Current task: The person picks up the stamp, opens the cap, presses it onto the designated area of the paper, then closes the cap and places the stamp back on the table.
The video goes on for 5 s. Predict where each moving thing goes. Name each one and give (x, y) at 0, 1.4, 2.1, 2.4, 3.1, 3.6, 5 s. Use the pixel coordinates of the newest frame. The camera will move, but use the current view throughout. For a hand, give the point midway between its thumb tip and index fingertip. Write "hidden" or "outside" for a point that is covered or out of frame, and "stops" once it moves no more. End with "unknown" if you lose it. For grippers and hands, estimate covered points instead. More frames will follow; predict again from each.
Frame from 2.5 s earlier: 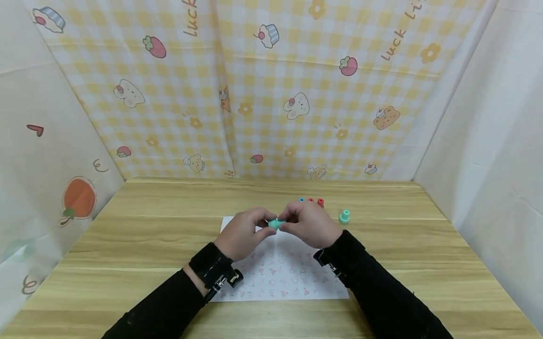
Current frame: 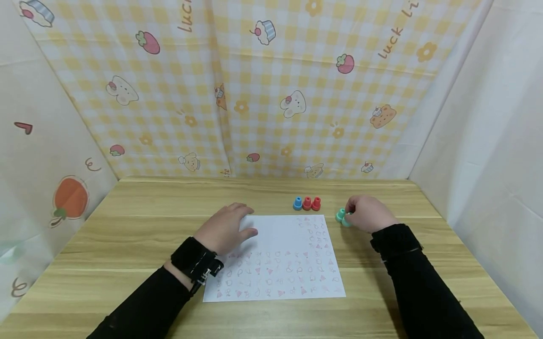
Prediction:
red stamp: (316, 203) (316, 203) (316, 203) (316, 203) (316, 203) (315, 204) (289, 213)
red stamp cap: (316, 208) (316, 208) (316, 208) (316, 208) (316, 208) (315, 208) (283, 217)
right hand: (345, 218) (344, 223) (339, 204) (327, 193) (315, 195) (315, 200) (283, 216)

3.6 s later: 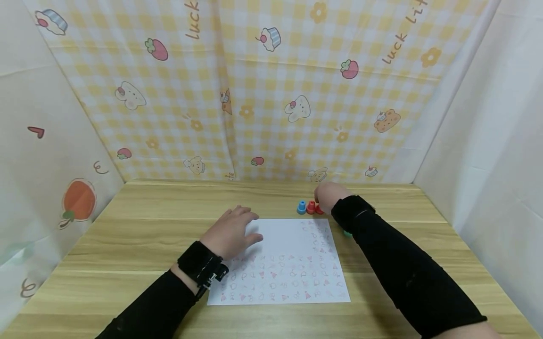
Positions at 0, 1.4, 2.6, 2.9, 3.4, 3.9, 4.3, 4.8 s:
red stamp: (319, 207) (294, 217) (277, 228) stops
red stamp cap: (319, 212) (287, 221) (273, 230) stops
left hand: (257, 229) (265, 225) (272, 229) stops
right hand: (319, 204) (288, 219) (275, 230) (274, 231) (271, 230) stops

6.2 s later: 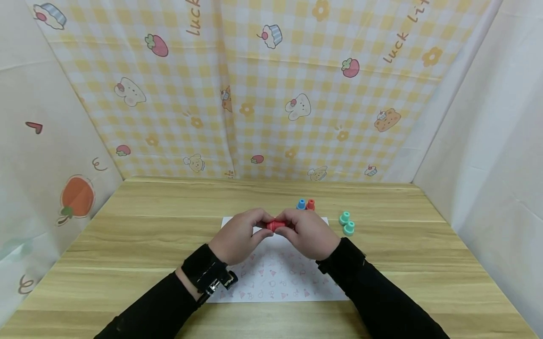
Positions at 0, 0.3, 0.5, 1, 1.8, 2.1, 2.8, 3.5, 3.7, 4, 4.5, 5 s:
red stamp: (277, 225) (277, 225) (278, 225) (279, 224) (277, 223) (278, 222) (283, 216) (298, 211) (300, 211) (304, 210) (309, 222) (307, 228)
right hand: (270, 231) (272, 231) (272, 231) (272, 230) (268, 224) (269, 224) (277, 220) (294, 211) (297, 210) (301, 211) (304, 221) (302, 230)

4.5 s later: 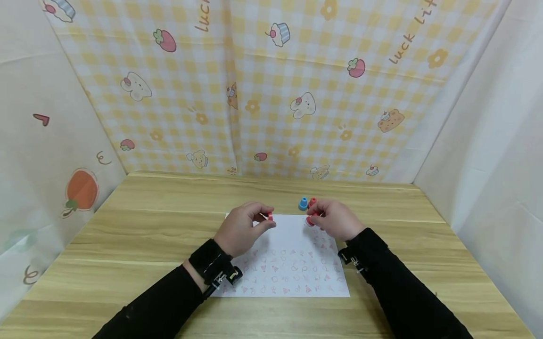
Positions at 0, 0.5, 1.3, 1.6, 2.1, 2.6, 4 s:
red stamp: (312, 219) (309, 226) (308, 226) stops
right hand: (307, 219) (305, 228) (303, 230) stops

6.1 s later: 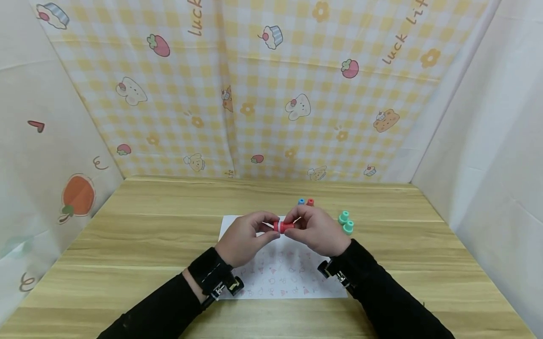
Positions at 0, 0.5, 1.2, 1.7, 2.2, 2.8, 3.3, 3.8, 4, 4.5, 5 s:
red stamp: (286, 227) (285, 228) (285, 229) (285, 229) (284, 229) (283, 227) (289, 219) (323, 200) (328, 199) (329, 204) (331, 207)
red stamp cap: (277, 227) (278, 228) (278, 230) (277, 230) (276, 230) (276, 228) (283, 220) (318, 203) (325, 202) (328, 207) (331, 210)
left hand: (278, 230) (280, 231) (279, 232) (279, 233) (279, 235) (279, 232) (278, 227) (263, 235) (259, 233) (254, 229) (254, 230)
right hand: (282, 231) (281, 233) (281, 234) (281, 232) (279, 234) (278, 232) (286, 222) (319, 199) (326, 197) (327, 200) (329, 203)

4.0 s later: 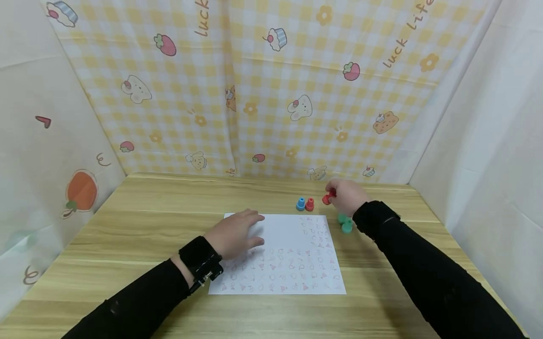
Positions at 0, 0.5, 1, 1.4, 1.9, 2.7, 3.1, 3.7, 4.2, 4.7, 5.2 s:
red stamp cap: (326, 201) (329, 206) (331, 209) (331, 210) hidden hidden hidden (334, 209) stops
red stamp: (310, 204) (310, 204) (310, 204) (310, 204) (310, 204) (314, 200) (314, 194) (290, 215) (284, 222) stops
right hand: (327, 196) (327, 200) (329, 202) (328, 202) (309, 201) (311, 200) (312, 197) (291, 217) (284, 226) (276, 227) (276, 226)

